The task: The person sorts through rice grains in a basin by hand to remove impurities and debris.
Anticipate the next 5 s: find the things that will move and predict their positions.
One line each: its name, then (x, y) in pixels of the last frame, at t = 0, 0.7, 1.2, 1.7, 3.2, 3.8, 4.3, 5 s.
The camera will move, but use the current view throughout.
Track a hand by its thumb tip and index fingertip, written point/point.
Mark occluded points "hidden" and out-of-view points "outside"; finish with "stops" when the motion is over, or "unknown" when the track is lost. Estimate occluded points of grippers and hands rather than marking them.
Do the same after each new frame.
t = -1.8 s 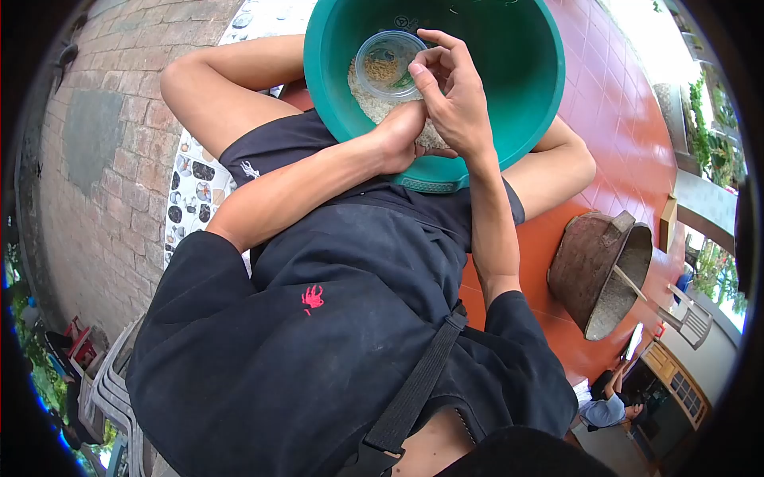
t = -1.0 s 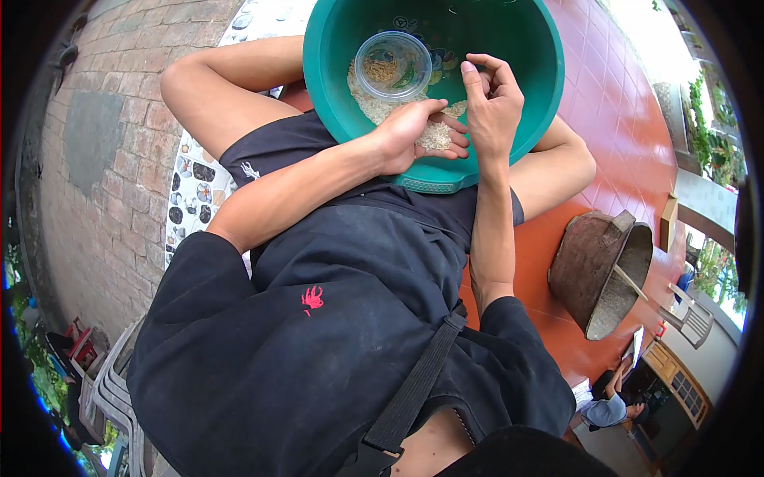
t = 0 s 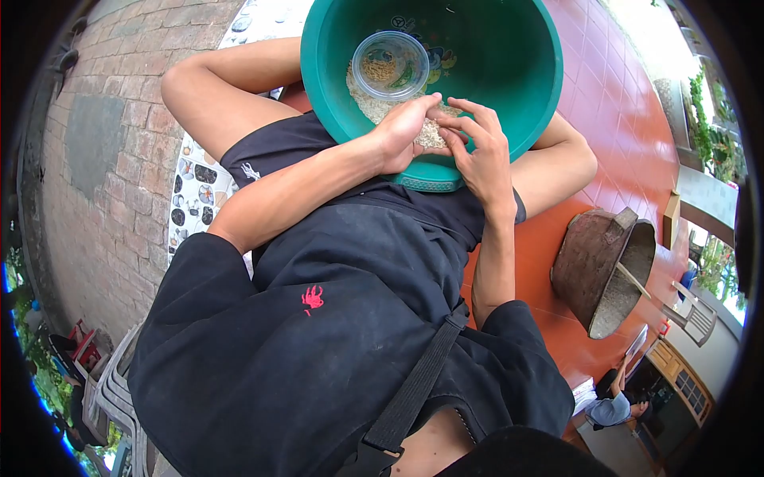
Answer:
left hand: (437, 94)/(453, 113) (436, 97)/(457, 118) (440, 96)/(457, 115) (439, 96)/(457, 110) (434, 91)/(449, 111) (439, 96)/(448, 114) (437, 92)/(452, 117) (434, 91)/(461, 126)
right hand: (447, 131)/(444, 117) (444, 134)/(449, 126) (458, 123)/(458, 125) (439, 75)/(446, 61) (446, 97)/(447, 85) (442, 128)/(443, 122) (457, 112)/(456, 112) (482, 103)/(487, 96)

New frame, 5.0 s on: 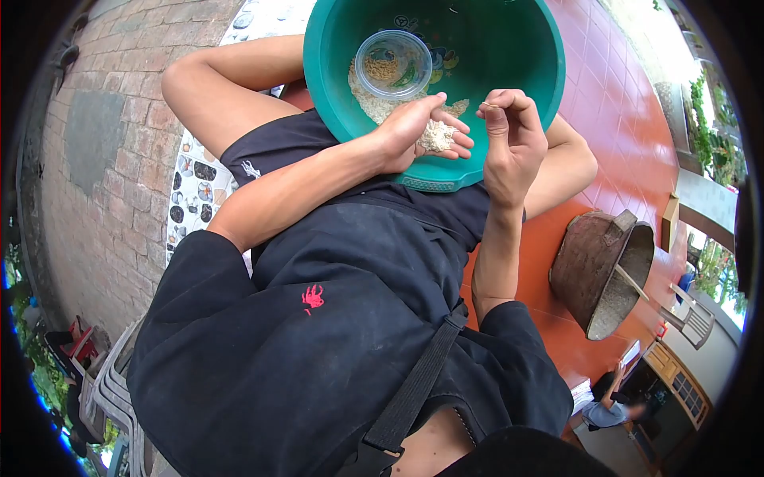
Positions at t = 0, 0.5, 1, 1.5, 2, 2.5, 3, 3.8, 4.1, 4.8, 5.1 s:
left hand: (437, 91)/(463, 126) (442, 93)/(459, 109) (436, 89)/(452, 120) (435, 88)/(455, 120) (436, 90)/(456, 118) (432, 89)/(453, 112) (433, 91)/(464, 123) (434, 89)/(462, 125) (437, 90)/(457, 116) (435, 92)/(462, 115) (433, 92)/(462, 121)
right hand: (485, 104)/(490, 97) (446, 121)/(443, 113) (430, 142)/(429, 128) (437, 136)/(438, 128) (456, 131)/(452, 124) (451, 102)/(447, 91) (448, 153)/(449, 141) (480, 124)/(470, 116) (462, 102)/(454, 92) (464, 136)/(464, 121) (457, 150)/(460, 139)

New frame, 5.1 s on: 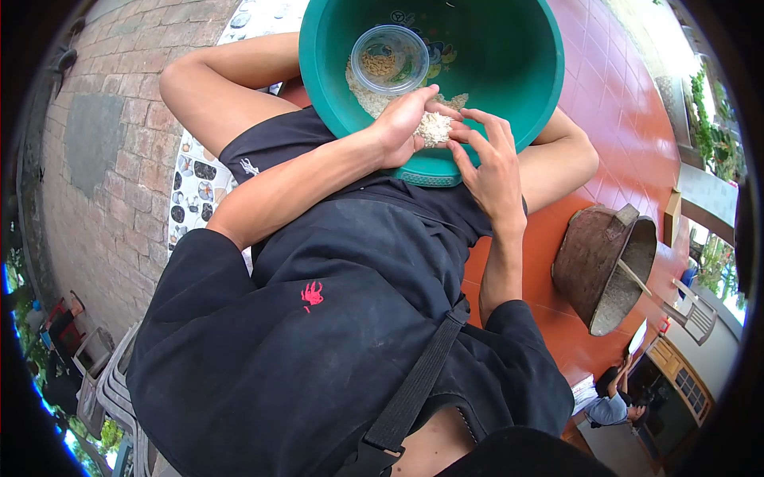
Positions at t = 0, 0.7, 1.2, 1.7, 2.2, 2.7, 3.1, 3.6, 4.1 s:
right hand: (455, 144)/(458, 133) (460, 137)/(460, 134) (460, 101)/(460, 96) (439, 139)/(441, 128) (440, 139)/(442, 133) (455, 122)/(453, 122) (443, 97)/(443, 88) (440, 139)/(439, 126) (438, 136)/(440, 128)

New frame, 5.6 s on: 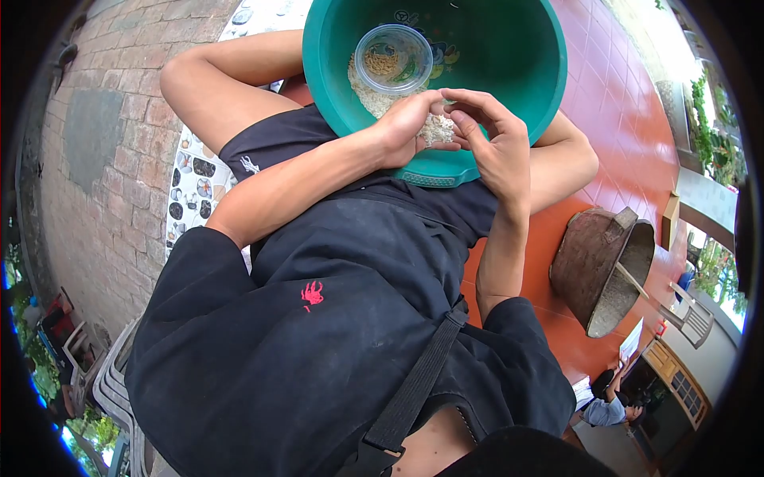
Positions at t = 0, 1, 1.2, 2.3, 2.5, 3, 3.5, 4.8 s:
left hand: (446, 94)/(464, 103) (445, 89)/(450, 106) (443, 89)/(452, 107) (442, 91)/(456, 109) (439, 86)/(459, 113) (439, 89)/(458, 112) (439, 89)/(460, 116) (444, 93)/(454, 117)
right hand: (461, 108)/(449, 90) (444, 124)/(442, 112) (447, 123)/(447, 117) (464, 120)/(460, 109) (466, 131)/(464, 120) (457, 132)/(458, 126) (462, 115)/(467, 106) (444, 127)/(450, 124)

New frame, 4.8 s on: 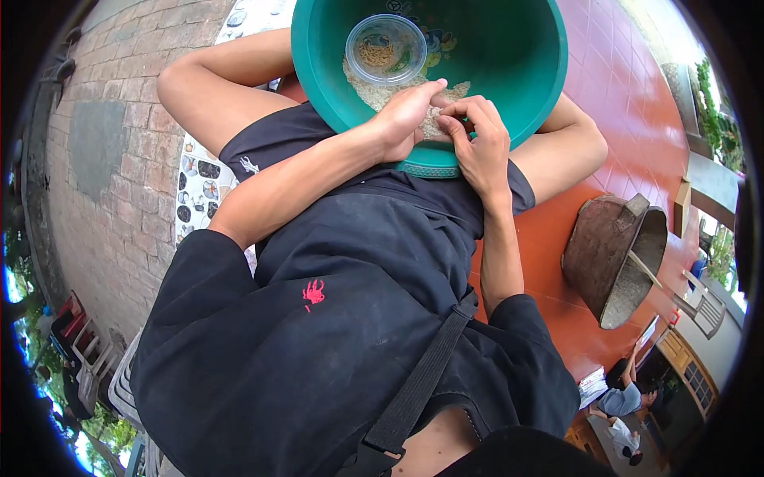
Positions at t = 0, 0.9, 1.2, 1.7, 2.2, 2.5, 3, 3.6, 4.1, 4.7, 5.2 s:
right hand: (443, 116)/(449, 113) (434, 111)/(437, 105) (450, 105)/(451, 98) (442, 108)/(447, 105) (443, 105)/(442, 101) (455, 82)/(458, 73) (438, 112)/(442, 102) (442, 115)/(450, 110) (450, 77)/(454, 69) (446, 114)/(451, 104) (450, 112)/(453, 106)

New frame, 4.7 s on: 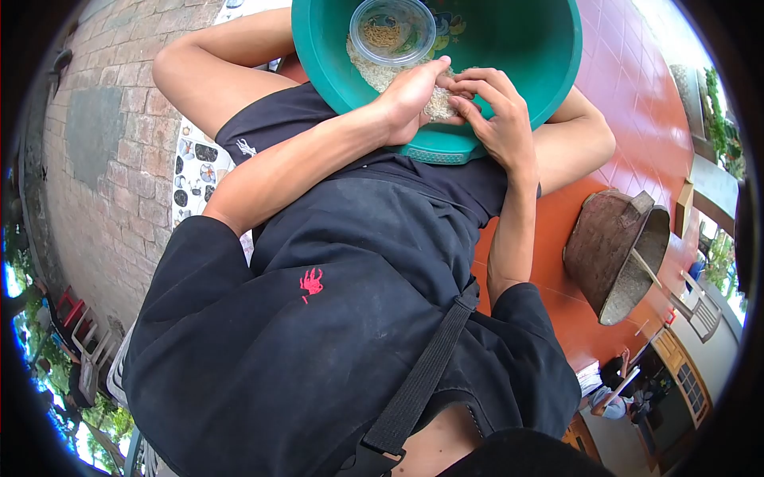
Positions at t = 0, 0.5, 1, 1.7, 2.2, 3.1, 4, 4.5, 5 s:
right hand: (455, 98)/(460, 87) (458, 96)/(462, 90) (471, 90)/(472, 87) (451, 105)/(451, 94) (448, 105)/(451, 96) (446, 107)/(447, 100) (452, 105)/(450, 97) (480, 58)/(483, 49) (438, 107)/(438, 90)

